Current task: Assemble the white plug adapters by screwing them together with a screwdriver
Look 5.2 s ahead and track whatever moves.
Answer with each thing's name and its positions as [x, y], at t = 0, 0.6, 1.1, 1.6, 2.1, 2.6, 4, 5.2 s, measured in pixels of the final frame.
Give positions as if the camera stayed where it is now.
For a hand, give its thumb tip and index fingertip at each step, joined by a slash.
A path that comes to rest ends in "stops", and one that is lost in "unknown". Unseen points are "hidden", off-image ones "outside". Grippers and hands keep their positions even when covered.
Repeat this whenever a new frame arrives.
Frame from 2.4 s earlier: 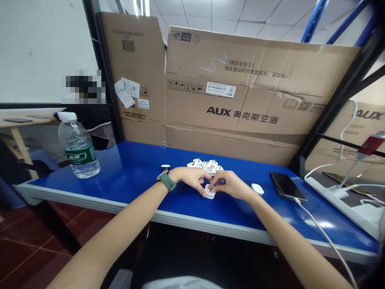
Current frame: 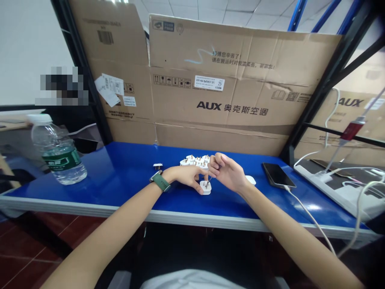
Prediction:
white plug adapter: [205, 188] [205, 188] [205, 188] [204, 188] [204, 188] [205, 188] [188, 172] [191, 169]
white plug cover: [251, 180] [251, 180] [251, 180] [251, 180] [251, 180] [251, 180] [251, 180] [218, 169]
left hand: [203, 197]/[206, 184] [203, 197]/[207, 184] [204, 198]/[206, 185] [204, 197]/[206, 185] [204, 196]/[207, 185] [207, 198]/[203, 184] [190, 179]/[180, 171] [165, 168]/[162, 162]
right hand: [221, 155]/[224, 166] [221, 158]/[226, 167] [224, 158]/[229, 165] [215, 160]/[209, 157] [207, 167]/[205, 158] [205, 164]/[203, 166] [234, 164]/[239, 165] [224, 175]/[215, 166]

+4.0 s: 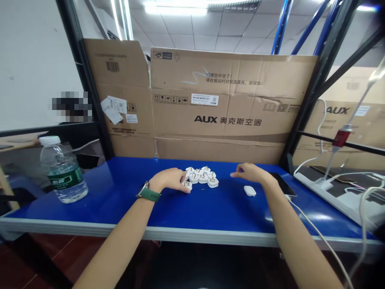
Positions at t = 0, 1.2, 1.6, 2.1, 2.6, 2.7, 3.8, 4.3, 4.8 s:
white plug base with pins: hidden [156, 173] [171, 177] [210, 184] [206, 174] [205, 172] [206, 201] stops
white plug cover: [250, 190] [217, 181] [218, 175] [215, 173] [208, 171] [207, 170] [206, 206] stops
left hand: [190, 192]/[180, 184] [165, 182]/[162, 176] [172, 184]/[175, 177] [208, 192]/[211, 180] [210, 180]/[211, 172] [210, 176]/[211, 170] [204, 173]/[190, 184] [205, 204]/[206, 198] [206, 209]/[211, 197]
right hand: [233, 175]/[238, 175] [223, 187]/[214, 178] [223, 182]/[218, 171] [218, 179]/[212, 167] [213, 175]/[205, 169] [212, 174]/[205, 167] [207, 190]/[204, 191] [206, 190]/[204, 190] [213, 173]/[210, 172]

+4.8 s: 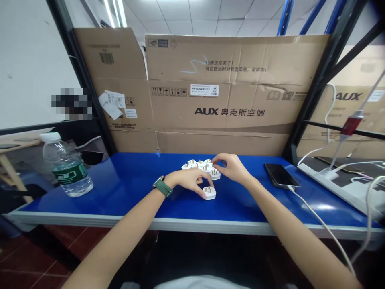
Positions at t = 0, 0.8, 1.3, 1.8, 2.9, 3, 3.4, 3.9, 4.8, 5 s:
left hand: [208, 200]/[212, 189] [210, 197]/[205, 184] [210, 197]/[206, 183] [210, 197]/[208, 183] [212, 199]/[205, 185] stops
right hand: [214, 166]/[212, 165] [208, 186]/[205, 187] [208, 187]/[204, 189] [209, 186]/[205, 188] [218, 157]/[223, 166] stops

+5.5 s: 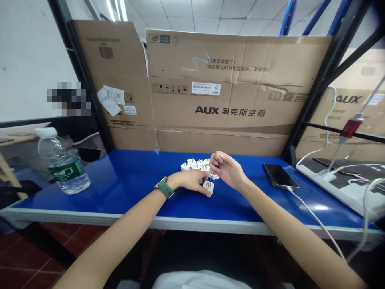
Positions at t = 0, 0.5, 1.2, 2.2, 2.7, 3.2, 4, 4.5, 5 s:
left hand: [212, 199]/[204, 184] [211, 199]/[205, 185] [206, 192]/[206, 186] [213, 186]/[202, 189] unknown
right hand: [219, 155]/[223, 163] [218, 158]/[222, 166] [218, 156]/[222, 165] [221, 154]/[224, 163] [217, 158]/[220, 166] [222, 154]/[226, 164] [217, 155]/[219, 164] [211, 166]/[208, 160] [212, 169]/[204, 161]

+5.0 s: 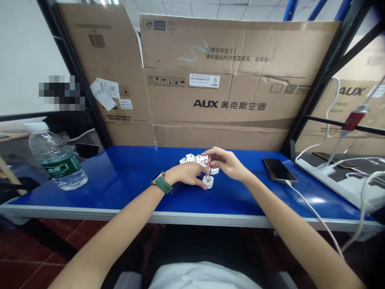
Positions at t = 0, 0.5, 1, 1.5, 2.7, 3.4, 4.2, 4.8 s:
small red-handled screwdriver: [211, 167] [211, 166] [211, 167] [210, 167] hidden [219, 169] stops
white plug base with pins: [208, 181] [208, 181] [208, 181] [208, 182] [201, 170] stops
white plug cover: [209, 185] [209, 185] [209, 185] [209, 186] [200, 174] stops
left hand: [208, 190]/[209, 179] [208, 190]/[210, 179] [208, 190]/[209, 177] [208, 191]/[208, 178] [203, 157]/[201, 152] [176, 156]/[172, 151] stops
right hand: [211, 163]/[203, 156] [210, 159]/[204, 156] [210, 158]/[202, 154] [210, 158]/[205, 159] [205, 160]/[206, 154] [228, 158]/[229, 153] unknown

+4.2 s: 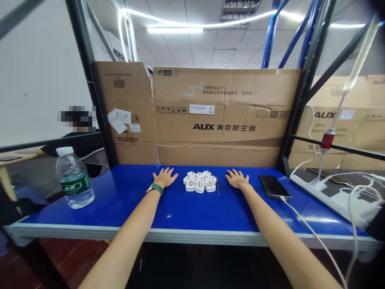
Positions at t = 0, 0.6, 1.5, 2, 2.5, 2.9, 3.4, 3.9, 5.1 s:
white plug adapter: [186, 181] [186, 181] [186, 181] [186, 181] [187, 179] [187, 179] [180, 178] [200, 179] [209, 198]
left hand: [177, 173]/[174, 169] [177, 173]/[174, 169] [178, 173]/[173, 168] [177, 174]/[174, 169] [185, 177]/[189, 175] [183, 182]/[192, 179] [182, 181]/[182, 175] [206, 187]/[206, 176] [209, 206]/[209, 197]

